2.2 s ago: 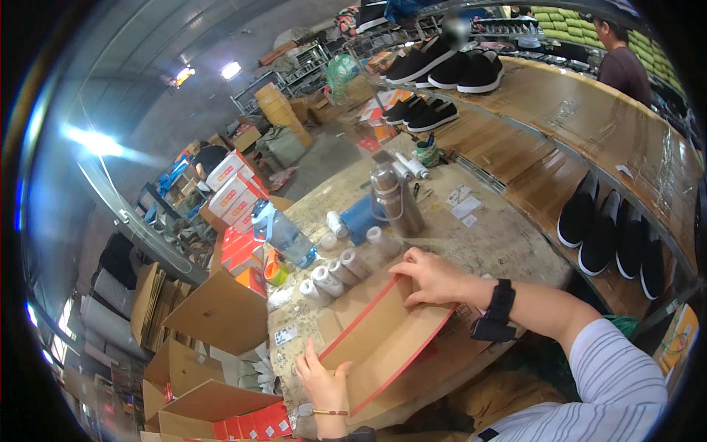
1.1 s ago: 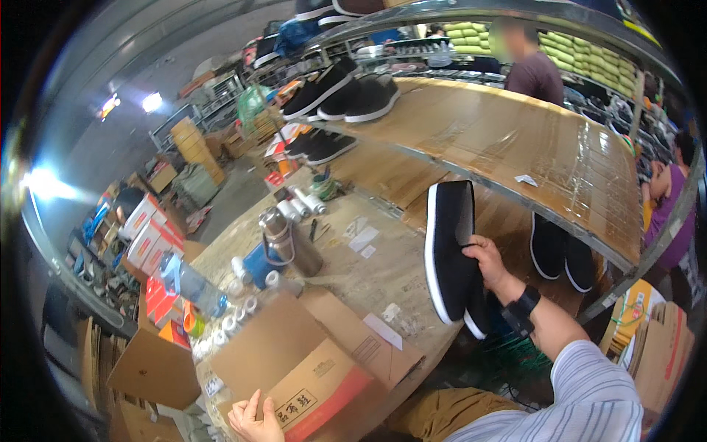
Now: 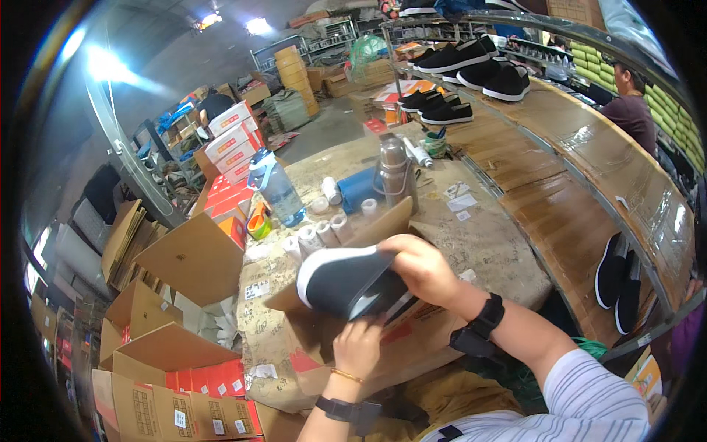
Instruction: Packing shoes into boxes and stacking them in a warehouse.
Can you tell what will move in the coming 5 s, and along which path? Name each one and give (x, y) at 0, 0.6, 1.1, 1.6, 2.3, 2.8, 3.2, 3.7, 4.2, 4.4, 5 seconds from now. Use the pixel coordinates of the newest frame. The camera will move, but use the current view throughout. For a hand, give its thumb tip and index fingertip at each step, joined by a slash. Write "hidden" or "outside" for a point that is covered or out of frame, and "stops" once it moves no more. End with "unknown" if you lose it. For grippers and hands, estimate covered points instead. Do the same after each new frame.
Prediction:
brown shoe box with red stripe: (342, 304) (365, 307) (372, 301) (378, 307) outside outside outside outside hidden hidden hidden
brown shoe box with red stripe: (414, 348) (414, 348) (414, 348) (414, 348) (414, 348) (414, 348) (414, 348) (414, 348) (371, 316) (369, 314) (363, 304)
black slip-on shoe: (348, 282) (363, 296) hidden hidden hidden hidden hidden hidden hidden hidden hidden
left hand: (375, 333)/(382, 320) (315, 329)/(294, 316) (367, 340)/(349, 294) (383, 342)/(355, 310) outside outside outside outside (323, 386)/(297, 373) (310, 388)/(281, 372) (281, 376)/(241, 333)
right hand: (399, 270)/(393, 268) (415, 253)/(406, 244) (427, 299)/(382, 264) (428, 267)/(418, 234) outside outside/(347, 441) outside/(363, 438) (378, 425)/(369, 419) (445, 354)/(450, 309) (451, 342)/(455, 299) (474, 314)/(472, 269)

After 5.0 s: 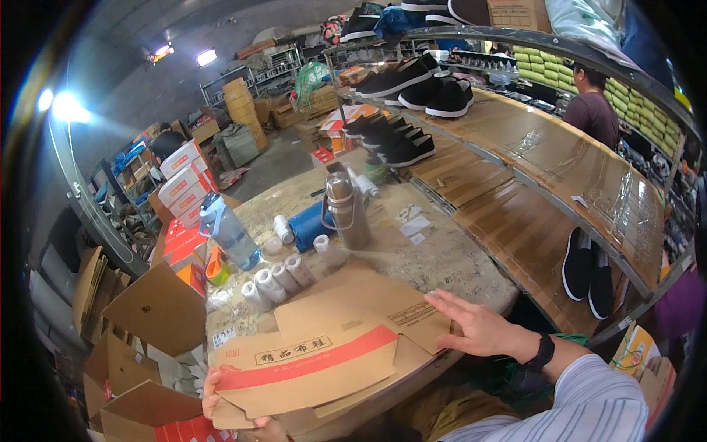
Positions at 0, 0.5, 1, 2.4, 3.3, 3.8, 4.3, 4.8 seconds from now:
brown shoe box with red stripe: (326, 348) (327, 330) (329, 331) (357, 334) (348, 339) (351, 338) (303, 334) (303, 334)
black slip-on shoe: (577, 263) (577, 263) (577, 263) (577, 263) (570, 265) (520, 242) (440, 279) (322, 322)
black slip-on shoe: (601, 283) (601, 283) (601, 283) (601, 283) (600, 288) (542, 252) (378, 313) (354, 352)
left hand: (262, 426)/(215, 388) (243, 362)/(249, 338) (238, 338)/(256, 330) (322, 355)/(303, 332) (332, 356)/(311, 340) (318, 356)/(307, 343) (378, 360)/(346, 338) (342, 369)/(348, 361)
right hand: (441, 338)/(432, 294) (421, 318)/(413, 272) (332, 315)/(346, 309) (399, 310)/(385, 281) (570, 245)/(588, 236) (536, 244)/(541, 249) (437, 300)/(412, 295) (356, 304)/(334, 293)

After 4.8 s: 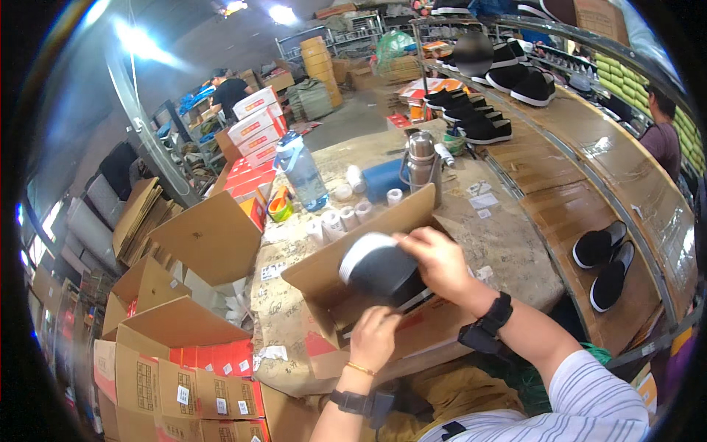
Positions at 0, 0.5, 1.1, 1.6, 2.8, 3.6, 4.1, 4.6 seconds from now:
brown shoe box with red stripe: (359, 276) (385, 270) (384, 289) (386, 297) (381, 329) (204, 324) (210, 354) (210, 354)
left hand: (388, 318)/(396, 311) (362, 296)/(309, 281) (386, 329)/(371, 277) (402, 336)/(383, 290) (382, 359)/(403, 346) (119, 385)/(123, 387) (118, 386)/(120, 387) (267, 362)/(249, 349)
right hand: (419, 256)/(402, 240) (440, 249)/(441, 226) (451, 289)/(411, 250) (446, 273)/(431, 241) (456, 274)/(437, 282) (237, 324)/(251, 309) (274, 342)/(267, 324) (349, 267)/(344, 256)

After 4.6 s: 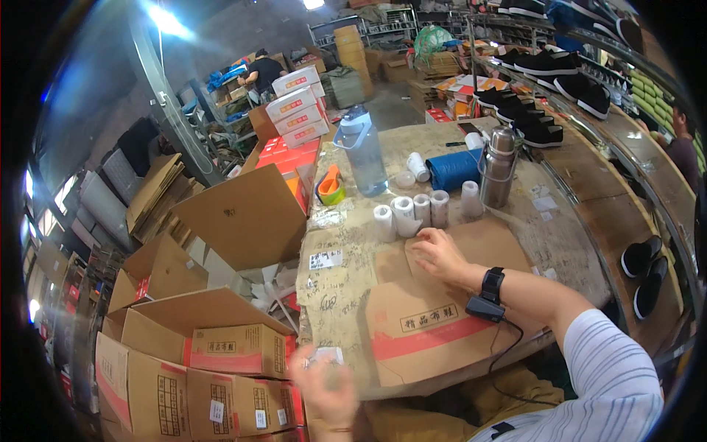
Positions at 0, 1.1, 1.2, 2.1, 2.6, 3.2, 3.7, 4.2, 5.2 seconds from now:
white label roll: (405, 215) (426, 358) (426, 358) (440, 325) (439, 323) (436, 329) (444, 328) (462, 337) (402, 229)
small white label sticker: hidden hidden hidden (298, 354) (271, 355) stops
strip of white label backing paper: hidden hidden hidden hidden hidden hidden (477, 351) (466, 354) (431, 262)
left hand: (336, 373)/(315, 359) (417, 365)/(397, 348) (419, 367)/(399, 349) (299, 361)/(292, 361) (287, 363)/(273, 359) (427, 346)/(427, 326) (446, 336)/(436, 325) (449, 322)/(446, 326) (375, 314)/(386, 301)
right hand: (419, 259)/(414, 246) (445, 359)/(436, 346) (445, 360)/(437, 348) (449, 316)/(445, 310) (448, 317)/(444, 310) (456, 332)/(442, 327) (466, 352)/(459, 324) (459, 331)/(458, 323) (407, 235)/(411, 232)

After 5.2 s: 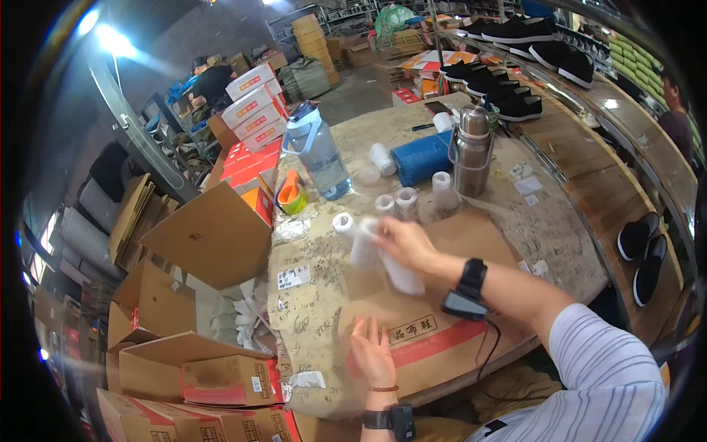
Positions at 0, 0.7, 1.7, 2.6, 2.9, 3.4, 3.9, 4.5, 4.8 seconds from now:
brown shoe box with red stripe: (436, 304) (436, 304) (436, 304) (439, 313) (460, 313) (464, 278) (422, 287) (454, 289) (444, 285)
white label roll: (368, 241) (373, 225) stops
strip of white label backing paper: (404, 274) (370, 324) (259, 322) hidden hidden hidden hidden hidden hidden
left hand: (351, 336)/(362, 317) (357, 319)/(363, 299) (273, 324)/(255, 323) (361, 392)/(337, 372) (376, 403)/(347, 378) (402, 322)/(383, 291) (379, 316)/(333, 281) (398, 322)/(343, 289) (400, 322)/(346, 289)
right hand: (375, 247)/(379, 242) (361, 302)/(349, 290) (381, 313)/(377, 304) (516, 339)/(521, 295) (532, 344)/(530, 295) (473, 300)/(467, 283) (620, 401)/(622, 391) (486, 285)/(483, 270) (532, 205)/(532, 198)

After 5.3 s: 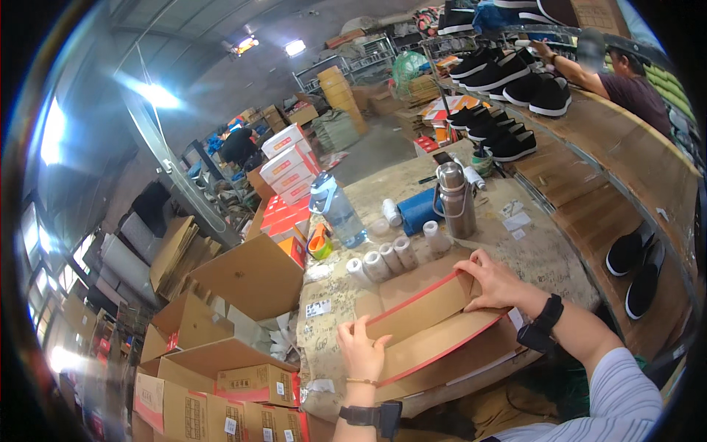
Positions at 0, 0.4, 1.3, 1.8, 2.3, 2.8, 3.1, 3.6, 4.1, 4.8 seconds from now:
brown shoe box with red stripe: (425, 320) (431, 317) (448, 322) (443, 316) (443, 316) (443, 316) (440, 312) (429, 341) (437, 344) outside
black slip-on shoe: (630, 249) (630, 249) (598, 245) (568, 275) (541, 291) (441, 316) (441, 316) hidden hidden hidden
black slip-on shoe: (644, 283) (644, 283) (611, 288) (520, 301) (461, 333) (451, 341) (451, 341) hidden hidden hidden
left hand: (389, 338)/(369, 318) (393, 338)/(371, 322) (407, 344)/(396, 323) (471, 361)/(467, 341) (430, 360)/(438, 344) (369, 341)/(357, 323) (393, 339)/(373, 319) (427, 365)/(421, 319) (448, 374)/(437, 331) outside
right hand: (470, 309)/(460, 266) (496, 293)/(496, 267) (612, 239)/(608, 242) (560, 302)/(542, 298) (534, 301)/(525, 289) (513, 272)/(517, 265) (488, 300)/(490, 287) (500, 339)/(467, 304) (509, 309)/(504, 278) outside/(363, 411)

